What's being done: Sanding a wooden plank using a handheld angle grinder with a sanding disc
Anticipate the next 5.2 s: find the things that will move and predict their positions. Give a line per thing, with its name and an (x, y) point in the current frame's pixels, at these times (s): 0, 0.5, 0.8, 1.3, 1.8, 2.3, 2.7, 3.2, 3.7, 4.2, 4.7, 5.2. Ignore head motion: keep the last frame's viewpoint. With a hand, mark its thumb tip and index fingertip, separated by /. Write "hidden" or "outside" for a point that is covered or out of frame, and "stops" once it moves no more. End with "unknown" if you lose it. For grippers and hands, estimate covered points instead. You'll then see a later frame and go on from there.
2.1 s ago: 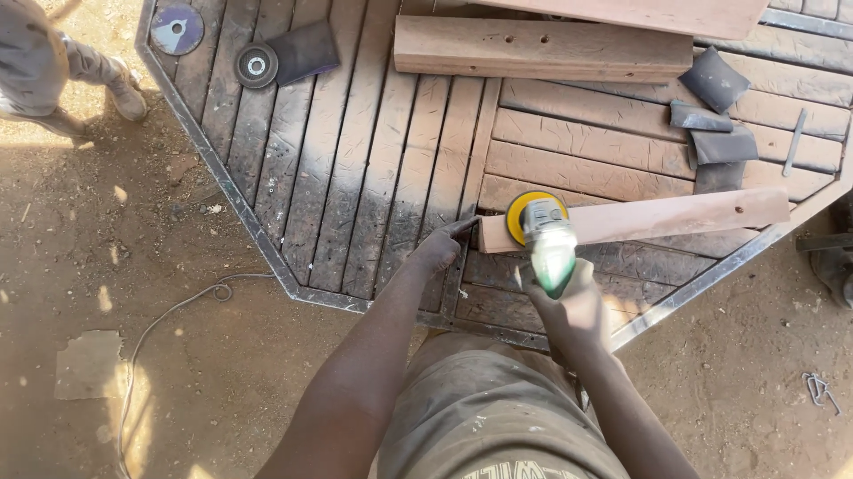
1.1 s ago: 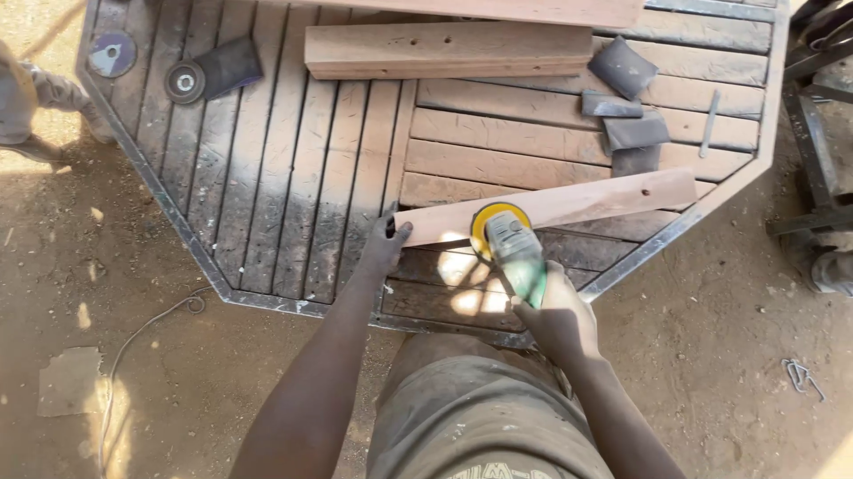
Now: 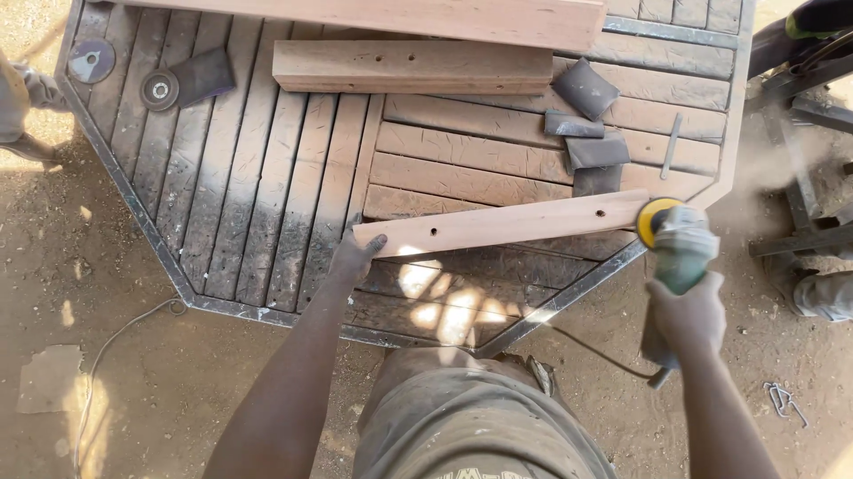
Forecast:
short wooden plank with drilled holes: (503, 225) (503, 229) (498, 228) (498, 228) (502, 224) (502, 223) (502, 228) (501, 224) (494, 225) (491, 226) (477, 226) (501, 228)
green angle grinder with yellow sanding disc: (680, 262) (555, 270) (647, 264) (564, 258) (704, 249) (686, 265) (535, 240) (701, 234) (428, 243) (365, 260) (593, 286) (632, 355)
left hand: (385, 237)/(356, 216) (382, 230)/(357, 232) (382, 227)/(352, 230) (379, 230)/(357, 235) (385, 232)/(358, 223) (385, 230)/(355, 230) (373, 228)/(364, 236) (373, 225)/(363, 231) (301, 230)/(349, 238) (297, 231)/(349, 241) (336, 216)/(328, 218) (477, 248)/(490, 209)
right hand: (648, 284)/(691, 288) (549, 310)/(580, 282) (623, 297)/(661, 286) (560, 299)/(586, 260) (677, 263)/(718, 270) (652, 273)/(689, 285) (534, 277)/(562, 246) (663, 251)/(715, 250) (436, 276)/(463, 245) (360, 300)/(391, 264) (558, 297)/(597, 305) (601, 356)/(620, 365)

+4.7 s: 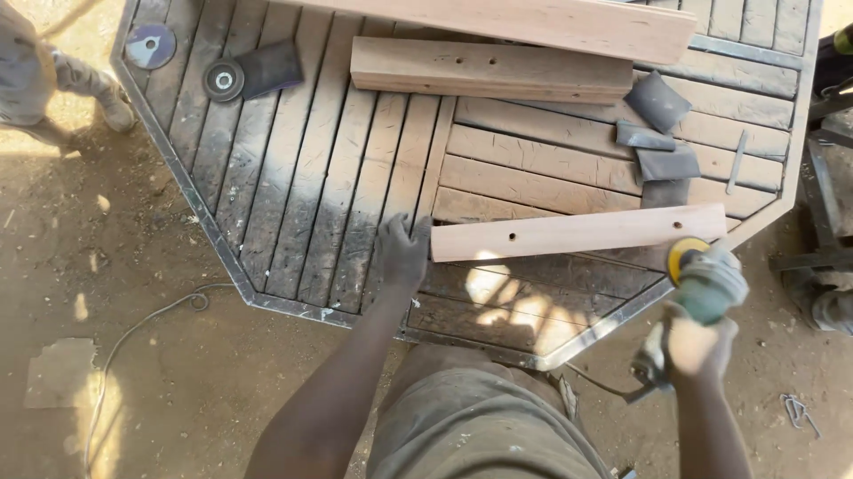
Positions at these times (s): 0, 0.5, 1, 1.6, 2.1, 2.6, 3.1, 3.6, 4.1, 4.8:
green angle grinder with yellow sanding disc: (701, 298) (739, 368) (735, 318) (591, 251) (593, 252) (580, 262) (789, 286) (775, 335) (766, 344) (531, 272)
left hand: (435, 216)/(414, 218) (567, 255)/(577, 216) (463, 212)/(456, 201) (372, 218)/(417, 225) (438, 239)/(420, 228) (430, 240)/(423, 228) (452, 241)/(428, 218) (525, 196)/(508, 189) (547, 239)/(546, 233) (357, 260)/(404, 255)
right hand: (664, 307)/(702, 317) (709, 368)/(723, 377) (708, 333)/(737, 327) (564, 287)/(602, 270) (570, 285)/(611, 266) (576, 305)/(591, 281) (758, 299)/(796, 308) (753, 341)/(765, 347) (742, 350)/(756, 353) (534, 317)/(557, 271)

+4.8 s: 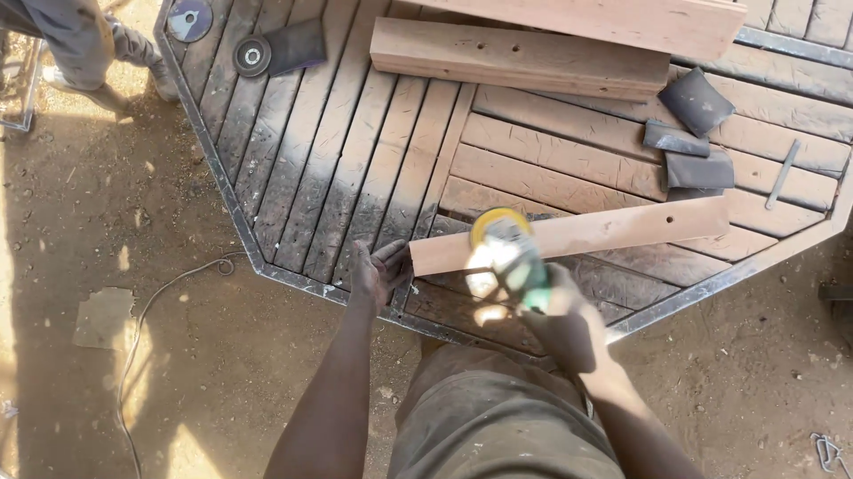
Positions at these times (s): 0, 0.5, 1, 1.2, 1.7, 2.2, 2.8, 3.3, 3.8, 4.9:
green angle grinder with yellow sanding disc: (518, 266) (708, 265) (599, 271) (586, 278) (715, 283) (730, 286) (613, 274) (776, 257) (466, 267) (716, 346)
left hand: (354, 240)/(403, 240) (413, 250)/(414, 241) (416, 249)/(417, 244) (417, 252)/(413, 240) (419, 251)/(415, 243) (419, 250)/(414, 244) (421, 249)/(417, 244) (416, 246)/(413, 242) (350, 234)/(398, 240) (434, 210)/(410, 205)
right hand: (515, 312)/(546, 268) (678, 296)/(727, 286) (593, 311)/(617, 284) (583, 322)/(604, 285) (681, 316)/(728, 306) (696, 317)/(744, 302) (616, 316)/(643, 281) (728, 274)/(781, 275) (458, 305)/(492, 277) (681, 341)/(710, 361)

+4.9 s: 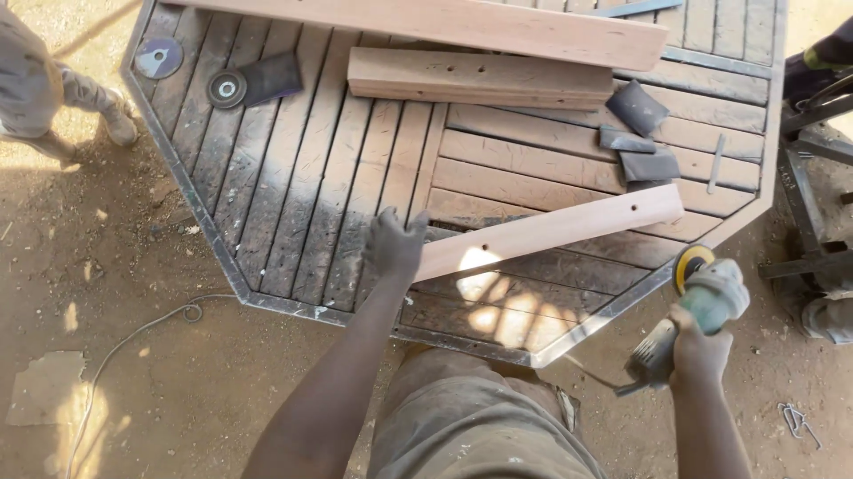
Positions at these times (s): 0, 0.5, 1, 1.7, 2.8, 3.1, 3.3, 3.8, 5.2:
short wooden plank with drilled holes: (544, 232) (546, 251) (550, 281) (554, 290) (594, 322) (603, 325) stops
green angle grinder with yellow sanding disc: (697, 311) (744, 397) (740, 427) outside (621, 414) (615, 428) (614, 434) (617, 428) (624, 425)
left hand: (429, 217)/(403, 217) (557, 263)/(564, 223) (561, 292)/(569, 269) (654, 326)/(615, 307) (640, 321)/(622, 331) stops
right hand: (667, 311)/(694, 327) (729, 392)/(731, 400) (730, 422)/(726, 428) outside (614, 420)/(612, 410) (609, 435)/(605, 420) (609, 441)/(604, 424) (611, 437)/(606, 418) (621, 435)/(612, 417)

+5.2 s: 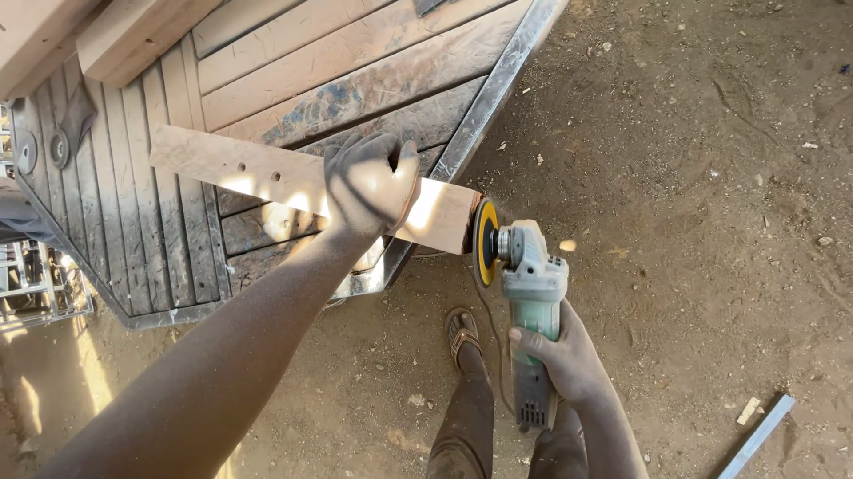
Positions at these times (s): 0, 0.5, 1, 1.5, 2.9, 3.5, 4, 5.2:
green angle grinder with yellow sanding disc: (533, 317) (536, 320) (521, 299) (524, 294) (516, 321) (535, 331) (527, 327) (535, 339)
left hand: (407, 139)/(392, 173) (407, 141)/(392, 173) (405, 134)/(387, 172) (406, 137)/(389, 174) (407, 140)/(397, 172) (406, 141)/(394, 169) (409, 135)/(411, 155) (405, 139)/(396, 168)
right hand: (514, 333)/(523, 309) (515, 340)/(521, 310) (496, 309)/(517, 276) (494, 301)/(515, 278) (491, 333)/(508, 307) (513, 346)/(522, 318) (506, 341)/(514, 311) (517, 355)/(517, 321)

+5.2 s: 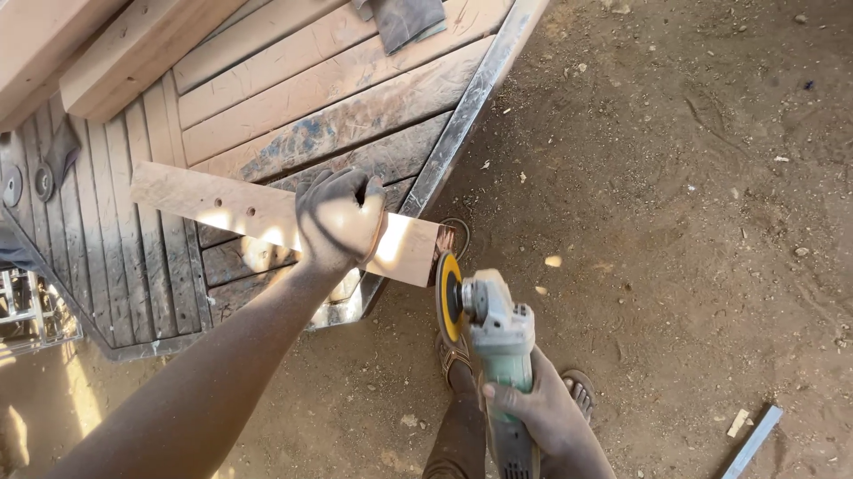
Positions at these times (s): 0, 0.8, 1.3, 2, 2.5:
green angle grinder with yellow sanding disc: (505, 370) (519, 305) (499, 315) (495, 315) (484, 342)
right hand: (485, 388)/(490, 351) (490, 314)/(509, 303) (473, 329)/(490, 309) (474, 329)/(486, 304) (456, 360)/(475, 328)

